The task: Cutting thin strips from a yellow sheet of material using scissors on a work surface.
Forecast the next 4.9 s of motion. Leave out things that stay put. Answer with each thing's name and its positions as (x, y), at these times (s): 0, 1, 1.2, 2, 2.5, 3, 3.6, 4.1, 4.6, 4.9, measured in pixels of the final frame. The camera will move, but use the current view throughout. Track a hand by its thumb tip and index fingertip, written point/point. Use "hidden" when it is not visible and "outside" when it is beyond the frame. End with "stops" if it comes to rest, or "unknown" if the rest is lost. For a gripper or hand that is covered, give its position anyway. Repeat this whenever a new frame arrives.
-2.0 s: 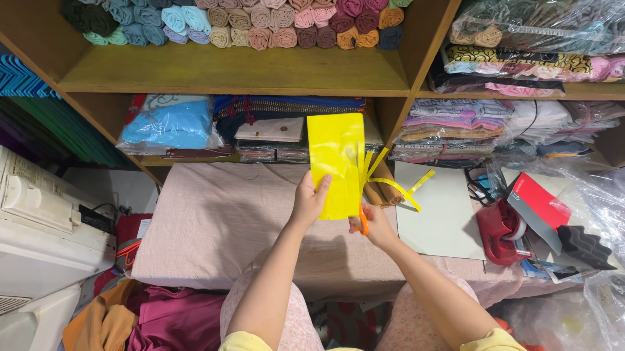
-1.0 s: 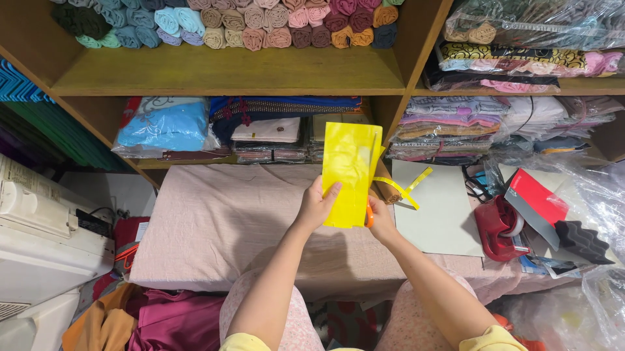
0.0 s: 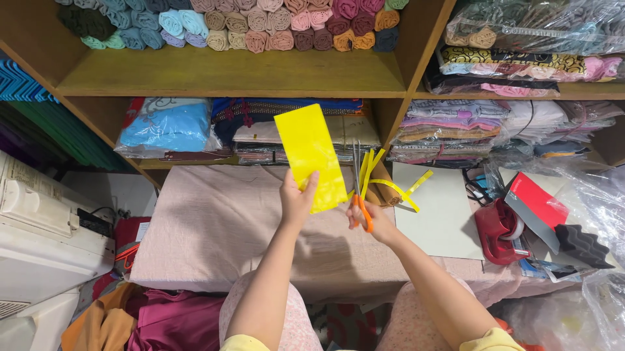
yellow sheet: (311, 159) (299, 153) (299, 152) (296, 151) (293, 151) (292, 150) (300, 152) (310, 155) (333, 165) (330, 165)
orange-handled scissors: (359, 196) (344, 217) (344, 217) (344, 214) (345, 213) (345, 213) (344, 213) (348, 210) (359, 207) (358, 206)
left hand: (317, 171)/(308, 170) (314, 168)/(301, 162) (313, 168)/(300, 162) (309, 166)/(297, 160) (308, 165)/(295, 159) (307, 165)/(293, 159) (317, 170)/(302, 164) (325, 174)/(311, 166) (343, 182)/(330, 174) (341, 182)/(330, 174)
right hand: (349, 205)/(346, 215) (334, 231)/(339, 234) (335, 230)/(339, 234) (335, 228)/(340, 231) (334, 229)/(342, 235) (333, 230)/(344, 237) (333, 226)/(342, 239) (335, 221)/(343, 234) (338, 217)/(341, 218) (340, 215)/(342, 219)

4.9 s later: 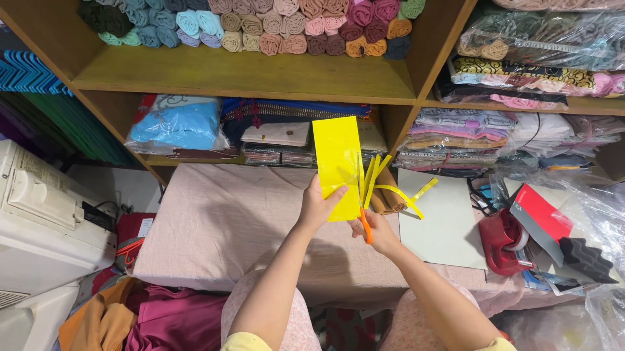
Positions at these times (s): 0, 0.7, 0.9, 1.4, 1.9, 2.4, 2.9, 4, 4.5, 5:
yellow sheet: (338, 169) (352, 178) (348, 178) (353, 182) (363, 186) (367, 190) (367, 192) (311, 152) (315, 150) (311, 147)
orange-handled scissors: (363, 211) (371, 207) (368, 206) (371, 204) (379, 211) (383, 206) (385, 201) (352, 217) stops
left hand: (348, 186)/(337, 177) (359, 196)/(347, 186) (357, 197)/(345, 186) (360, 200)/(349, 189) (369, 206)/(358, 195) (372, 211)/(362, 198) (374, 211)/(363, 198) (329, 182)/(314, 165) (331, 183)/(316, 169) (329, 179)/(312, 166)
right hand: (345, 218)/(346, 223) (355, 214)/(353, 214) (356, 213)/(354, 217) (353, 212)/(355, 219) (356, 210)/(356, 205) (363, 208)/(358, 204) (365, 194)/(365, 207) (342, 229)/(341, 229) stops

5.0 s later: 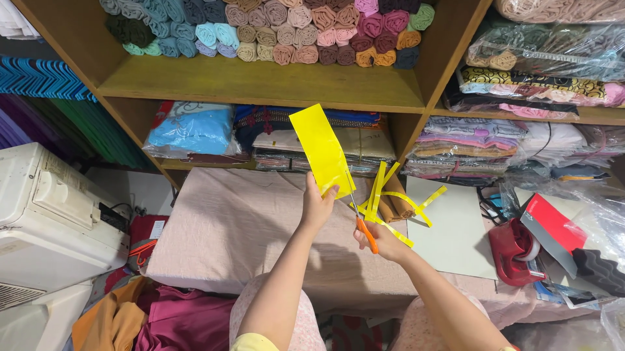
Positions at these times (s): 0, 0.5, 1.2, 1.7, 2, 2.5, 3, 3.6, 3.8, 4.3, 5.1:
yellow sheet: (321, 152) (321, 152) (324, 156) (336, 161) (335, 161) (349, 168) (353, 170) (361, 175) (367, 182) (372, 185) (373, 189)
orange-handled scissors: (359, 220) (360, 218) (360, 220) (363, 217) (363, 216) (371, 216) (373, 218) (378, 218) (382, 215) (385, 214) (391, 199)
left hand: (339, 183)/(322, 170) (340, 184)/(324, 170) (342, 188)/(326, 171) (353, 194)/(339, 176) (353, 194)/(339, 176) (361, 202)/(349, 185) (363, 205)/(353, 188) (368, 211)/(362, 192) (371, 218)/(365, 199) (375, 222)/(370, 205) (373, 224)/(368, 209)
right hand: (350, 232)/(352, 237) (351, 232)/(354, 237) (348, 231)/(357, 244) (351, 227)/(358, 240) (350, 226)/(356, 239) (353, 221)/(361, 232) (355, 220)/(359, 229) (360, 221)/(362, 223) (361, 218)/(365, 220) (364, 210)/(364, 212) (373, 199)/(372, 211)

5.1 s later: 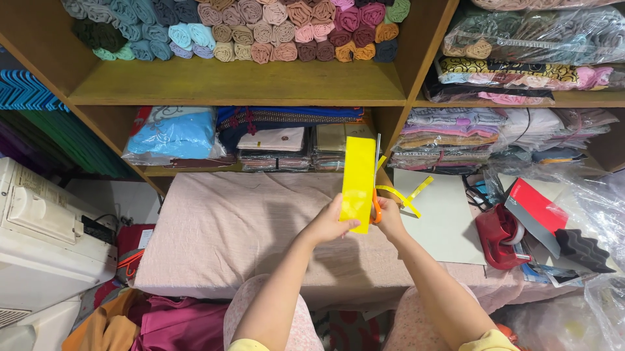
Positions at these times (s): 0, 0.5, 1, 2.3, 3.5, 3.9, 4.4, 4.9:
yellow sheet: (357, 184) (297, 158) (307, 159) (321, 165) (331, 166) (318, 176) (333, 184) (337, 187)
orange-handled scissors: (376, 193) (345, 216) (345, 215) (347, 214) (353, 213) (345, 220) (354, 218) (357, 214)
left hand: (360, 220)/(354, 205) (321, 182)/(301, 169) (329, 185)/(309, 173) (337, 194)/(323, 177) (347, 201)/(336, 182) (315, 175)/(319, 177) (332, 181)/(336, 191) (339, 185)/(341, 197)
right hand: (358, 194)/(359, 207) (336, 230)/(341, 236) (334, 229)/(338, 233) (335, 224)/(343, 235) (338, 218)/(340, 228) (331, 228)/(335, 235) (339, 231)/(339, 224) (337, 225)/(340, 223)

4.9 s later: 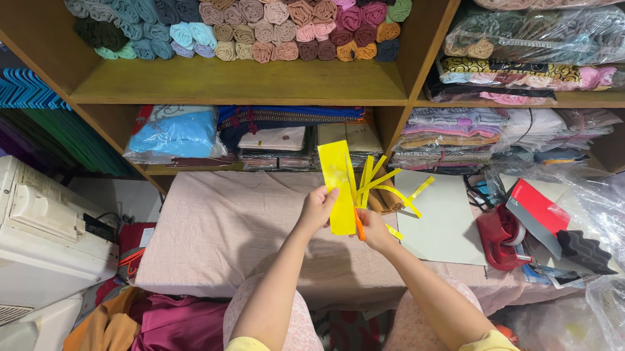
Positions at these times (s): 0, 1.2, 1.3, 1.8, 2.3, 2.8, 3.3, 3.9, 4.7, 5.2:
yellow sheet: (338, 187) (347, 197) (348, 199) (301, 165) (294, 163) (294, 163) (292, 162) (317, 167) (323, 171) (326, 172)
orange-handled scissors: (357, 214) (361, 201) (362, 199) (344, 224) (340, 226) (342, 224) (340, 222) (342, 220) (347, 219) (348, 219)
left hand: (340, 185)/(341, 197) (352, 203)/(351, 203) (354, 207)/(351, 204) (310, 173)/(309, 177) (304, 172)/(302, 173) (306, 172)/(303, 173) (305, 170)/(302, 171) (317, 176)/(324, 187) (325, 179)/(332, 188) (328, 180)/(336, 192)
right hand: (338, 225)/(340, 223) (344, 211)/(350, 221) (347, 207)/(352, 220) (333, 235)/(337, 237) (330, 240)/(337, 242) (333, 237)/(338, 241) (332, 237)/(343, 246) (332, 232)/(338, 240) (332, 227)/(340, 240) (333, 225)/(339, 237)

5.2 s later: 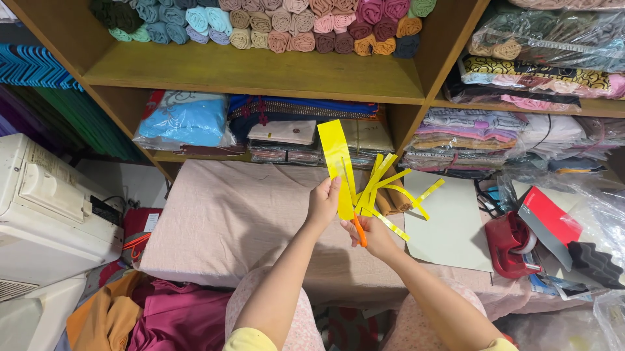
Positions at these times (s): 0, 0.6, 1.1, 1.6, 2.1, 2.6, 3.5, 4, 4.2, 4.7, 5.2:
yellow sheet: (337, 169) (352, 177) (356, 182) (356, 183) (361, 189) (367, 196) (301, 144) (315, 148) (317, 148) (312, 147) (319, 150)
orange-handled scissors: (356, 217) (364, 219) (367, 221) (367, 220) (373, 214) (377, 206) (354, 215) stops
left hand: (339, 177)/(347, 189) (350, 183)/(355, 199) (356, 186)/(359, 204) (359, 187)/(360, 208) (363, 193)/(358, 215) (367, 206)/(361, 222) (315, 165)/(320, 174) (328, 167)/(331, 180) (329, 169)/(332, 182) (324, 166)/(330, 178) (328, 172)/(334, 180)
right hand: (342, 222)/(346, 235) (347, 222)/(347, 224) (352, 223)/(347, 220) (352, 221)/(347, 221) (351, 215)/(349, 215) (357, 207)/(356, 211) (343, 228)/(347, 229) (343, 229)/(346, 231) (344, 230)/(347, 232) (343, 231)/(352, 238) (341, 229)/(350, 240)

